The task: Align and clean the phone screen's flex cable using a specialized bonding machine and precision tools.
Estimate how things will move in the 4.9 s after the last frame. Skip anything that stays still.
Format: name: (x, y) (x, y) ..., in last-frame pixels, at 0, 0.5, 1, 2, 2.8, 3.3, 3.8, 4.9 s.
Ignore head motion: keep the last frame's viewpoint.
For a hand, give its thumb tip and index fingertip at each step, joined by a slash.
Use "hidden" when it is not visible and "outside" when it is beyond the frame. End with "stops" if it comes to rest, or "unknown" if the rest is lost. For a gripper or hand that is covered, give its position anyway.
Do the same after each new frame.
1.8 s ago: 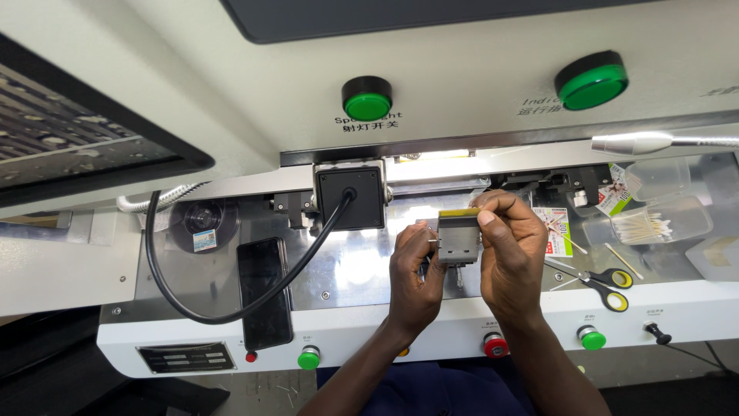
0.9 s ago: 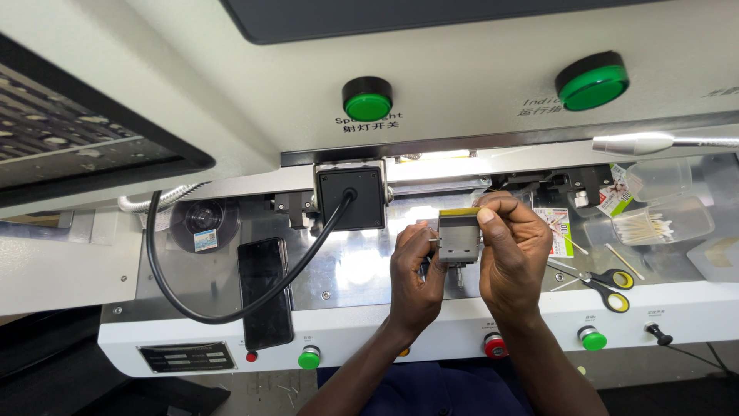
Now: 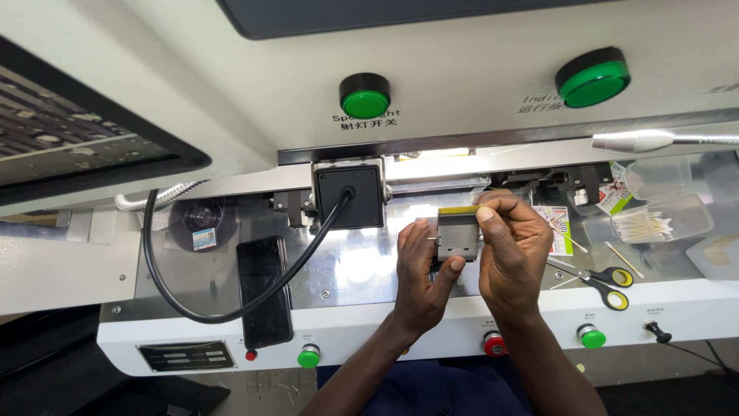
metal clamp with yellow flex cable: (457, 235) (457, 235) (457, 234) (450, 195) (446, 193) (447, 196) (446, 194) (452, 169)
left hand: (462, 260)/(458, 252) (464, 258)/(456, 253) (464, 258)/(457, 252) (452, 220)/(458, 214) (440, 205)/(450, 194) (441, 201)/(447, 185) (440, 203)/(449, 187) (446, 185)/(460, 177)
right hand: (481, 212)/(480, 215) (481, 211)/(481, 214) (480, 210)/(479, 214) (469, 223)/(458, 219) (454, 207)/(449, 210) (459, 207)/(454, 208) (459, 205)/(455, 207) (468, 189)/(464, 195)

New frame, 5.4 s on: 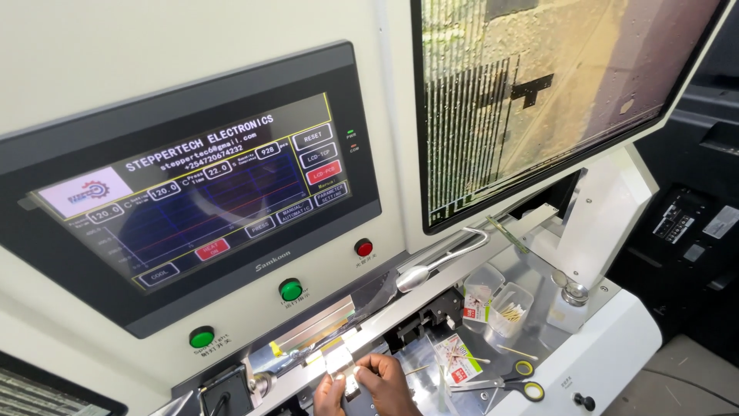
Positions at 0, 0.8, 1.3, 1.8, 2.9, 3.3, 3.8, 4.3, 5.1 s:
metal clamp with yellow flex cable: (339, 362) (334, 356) (342, 354) (341, 353) (357, 363) (356, 365) (351, 361) (350, 353) (352, 351)
left hand: (344, 373)/(354, 368) (338, 373)/(340, 377) (339, 369)/(341, 384) (341, 370)/(346, 378) (359, 376)/(368, 365) (358, 377)/(368, 369) (353, 376)/(358, 373) (347, 374)/(351, 382) (351, 365)/(362, 364)
right hand: (356, 368)/(357, 377) (355, 364)/(351, 363) (361, 359)/(359, 359) (361, 360)/(358, 361) (373, 369)/(366, 372) (373, 370)/(367, 377) (371, 367)/(364, 366) (370, 359)/(366, 359) (371, 359)/(366, 359)

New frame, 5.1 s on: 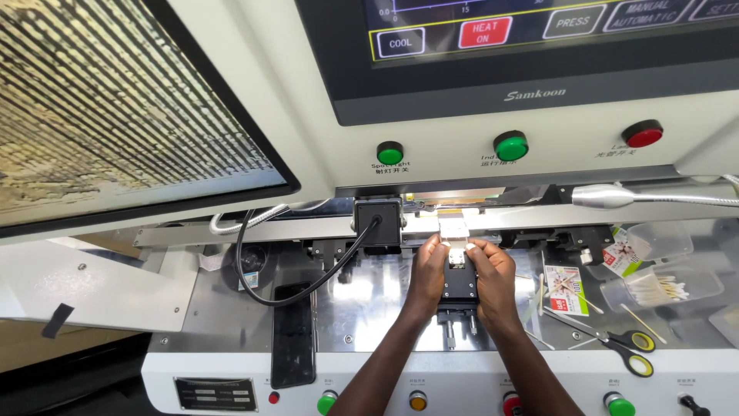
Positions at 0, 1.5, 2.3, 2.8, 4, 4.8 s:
metal clamp with yellow flex cable: (454, 231) (450, 235) (448, 250) stops
left hand: (449, 246)/(461, 251) (439, 244)/(433, 234) (435, 254)/(430, 243) stops
right hand: (468, 248)/(461, 245) (502, 302)/(499, 285) (501, 305)/(497, 292) (499, 304)/(496, 293) (499, 305)/(491, 300) (497, 310)/(492, 298)

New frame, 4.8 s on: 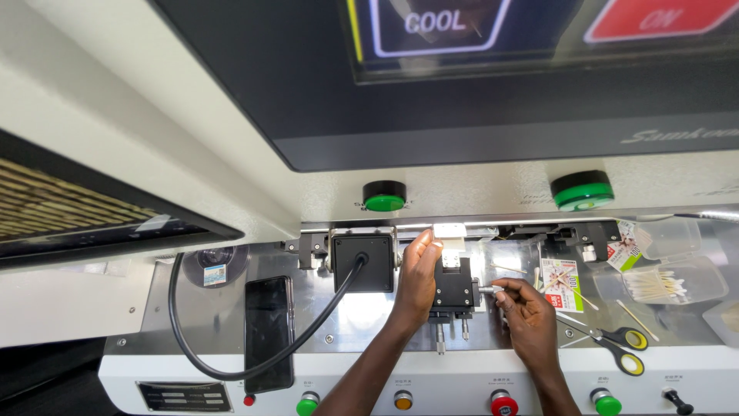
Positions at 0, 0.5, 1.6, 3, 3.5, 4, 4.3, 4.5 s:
metal clamp with yellow flex cable: (450, 239) (450, 239) (450, 240) (450, 240) (449, 241) (445, 235) (446, 211) (439, 201)
silver micrometer knob: (493, 290) (493, 290) (492, 290) (491, 290) (491, 290) (486, 287) (490, 267) (484, 260)
left hand: (437, 243)/(428, 228) (438, 243)/(428, 228) (437, 243)/(429, 227) (438, 243)/(429, 227) (438, 245)/(422, 259) (433, 241)/(426, 224) (433, 220)/(425, 208) (429, 213)/(415, 204)
right hand: (498, 295)/(493, 283) (497, 298)/(492, 283) (499, 292)/(492, 282) (499, 296)/(493, 285) (498, 295)/(493, 285) (495, 292)/(490, 281) (496, 272)/(492, 264) (490, 264)/(486, 256)

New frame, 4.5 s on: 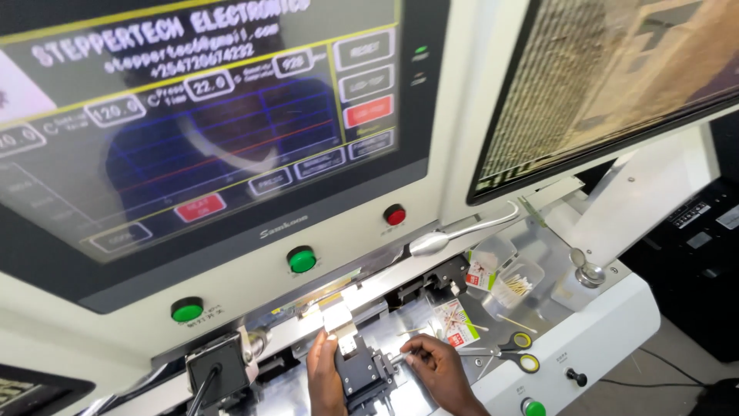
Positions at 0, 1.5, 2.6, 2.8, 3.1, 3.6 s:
metal clamp with yellow flex cable: (339, 322) (334, 308) (344, 307) stops
silver micrometer knob: (401, 357) (403, 338) stops
left hand: (331, 339)/(322, 334) (330, 323)/(326, 339) (336, 322)/(331, 315) stops
right hand: (407, 358)/(401, 353) (409, 338)/(405, 329) (406, 345)/(399, 337) stops

